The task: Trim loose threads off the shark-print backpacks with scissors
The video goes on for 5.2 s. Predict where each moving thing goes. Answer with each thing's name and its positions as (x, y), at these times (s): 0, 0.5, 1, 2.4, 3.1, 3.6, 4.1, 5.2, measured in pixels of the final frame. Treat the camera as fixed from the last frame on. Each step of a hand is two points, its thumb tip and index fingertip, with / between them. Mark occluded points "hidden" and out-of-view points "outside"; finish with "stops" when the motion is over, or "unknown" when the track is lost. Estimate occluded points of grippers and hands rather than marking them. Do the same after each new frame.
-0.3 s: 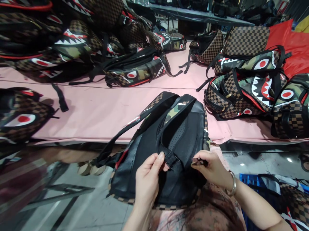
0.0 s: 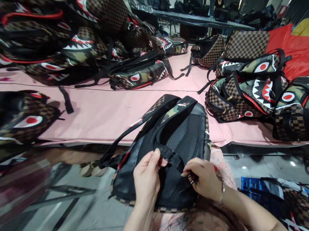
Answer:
small black thread snips with red ribbon: (190, 179) (182, 176) (199, 144) (183, 146) (186, 151) (197, 162) (192, 169) (187, 169)
left hand: (163, 152)/(162, 159) (166, 151)/(168, 152) (171, 151)/(166, 146) (179, 165)/(177, 161) (180, 164)/(177, 160) (176, 165)/(176, 160) (178, 167)/(176, 162) (177, 169)/(175, 167)
right hand: (193, 175)/(183, 174) (189, 164)/(174, 163) (185, 148)/(186, 158) (172, 155)/(178, 159) (179, 148)/(176, 155) (197, 165)/(197, 168) (191, 171)/(193, 175) (188, 171)/(190, 176)

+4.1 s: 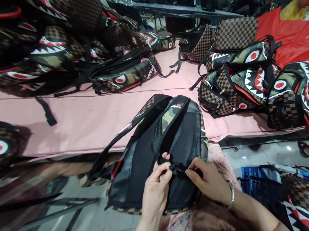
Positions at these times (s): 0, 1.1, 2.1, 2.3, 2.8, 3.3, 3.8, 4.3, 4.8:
checkered camouflage shark-print backpack: (160, 152) (158, 152) (157, 153) stops
small black thread snips with red ribbon: (187, 169) (182, 171) (174, 158) (177, 155) (175, 170) (179, 163) (182, 157) (182, 169) (178, 169)
left hand: (172, 169)/(171, 165) (172, 171)/(170, 169) (168, 167)/(170, 165) (165, 161)/(168, 161) (163, 160)/(166, 159) (162, 160)/(166, 160) (164, 169)/(168, 160) stops
right hand: (187, 172)/(189, 175) (183, 172)/(186, 177) (167, 161)/(169, 166) (171, 161)/(171, 156) (178, 176)/(173, 169) (177, 169)/(175, 165) (178, 162)/(178, 161) (179, 174)/(177, 170) (179, 175)/(178, 170)

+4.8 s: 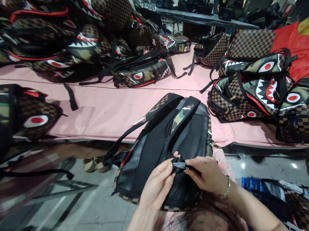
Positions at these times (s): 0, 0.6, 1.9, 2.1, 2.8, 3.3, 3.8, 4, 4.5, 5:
checkered camouflage shark-print backpack: (167, 149) (163, 152) (154, 156) (154, 155) (160, 154) (161, 151) (158, 152) (158, 152) (155, 155) (156, 155)
small black thread snips with red ribbon: (186, 166) (188, 164) (187, 144) (189, 159) (198, 161) (192, 150) (189, 164) (192, 160) (178, 168) (181, 166)
left hand: (175, 163)/(178, 157) (173, 165)/(173, 161) (169, 159)/(171, 158) (162, 157)/(164, 151) (166, 147)/(165, 151) (186, 184)/(202, 181) (93, 171)/(109, 166) (156, 163)/(160, 160) (171, 173)/(171, 185) (168, 171)/(169, 181)
right hand: (186, 172)/(185, 167) (187, 169)/(185, 167) (181, 149)/(182, 154) (183, 163)/(184, 162) (196, 166)/(198, 164) (187, 157)/(196, 163) (185, 167)/(190, 172) (190, 165)/(189, 160) (176, 175)/(177, 168) (181, 173)/(181, 166)

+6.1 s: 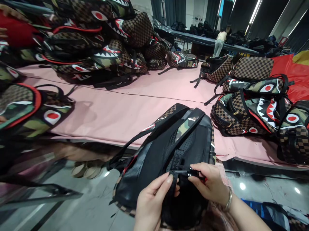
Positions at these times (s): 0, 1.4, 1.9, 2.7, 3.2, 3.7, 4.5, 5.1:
checkered camouflage shark-print backpack: (167, 162) (177, 141) (180, 131) (180, 133) (183, 132) (182, 132) (181, 134) (177, 134)
small black thread snips with red ribbon: (190, 173) (219, 131) (218, 124) (217, 128) (217, 130) (204, 121) (182, 105) (213, 118)
left hand: (176, 179)/(174, 175) (207, 130)/(209, 131) (208, 124)/(210, 126) (209, 117)/(207, 121) (218, 120)/(216, 125) (173, 99)/(173, 100) (174, 103)/(172, 104) (155, 106)/(154, 114)
right hand: (190, 179)/(188, 171) (215, 129)/(214, 130) (215, 123)/(214, 126) (217, 129)/(214, 129) (217, 129)/(215, 130) unknown

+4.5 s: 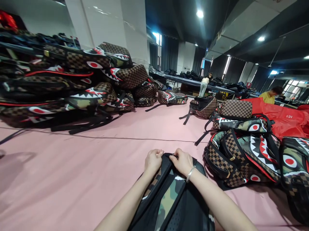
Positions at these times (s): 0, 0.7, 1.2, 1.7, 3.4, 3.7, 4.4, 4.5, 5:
checkered camouflage shark-print backpack: (171, 199) (165, 205) (168, 197) (165, 202) (169, 210) (166, 194) (167, 204) (164, 209) (161, 223)
small black thread snips with red ribbon: (175, 155) (214, 171) (249, 191) outside outside (230, 144) (211, 146) (197, 144) (197, 168)
left hand: (164, 151)/(162, 153) (138, 163)/(134, 174) unknown
right hand: (172, 156)/(174, 156) (211, 170)/(212, 174) (250, 203)/(237, 186) outside outside (224, 146)/(221, 139) (204, 152)/(197, 142) (189, 152)/(184, 132) (195, 173)/(188, 167)

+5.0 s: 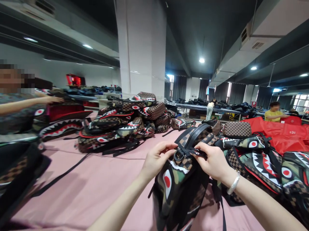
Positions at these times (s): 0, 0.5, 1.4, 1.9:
small black thread snips with red ribbon: (197, 153) (192, 149) stops
right hand: (196, 154)/(194, 153) (190, 151)/(193, 149) (190, 152)/(192, 151) (192, 154)/(195, 152)

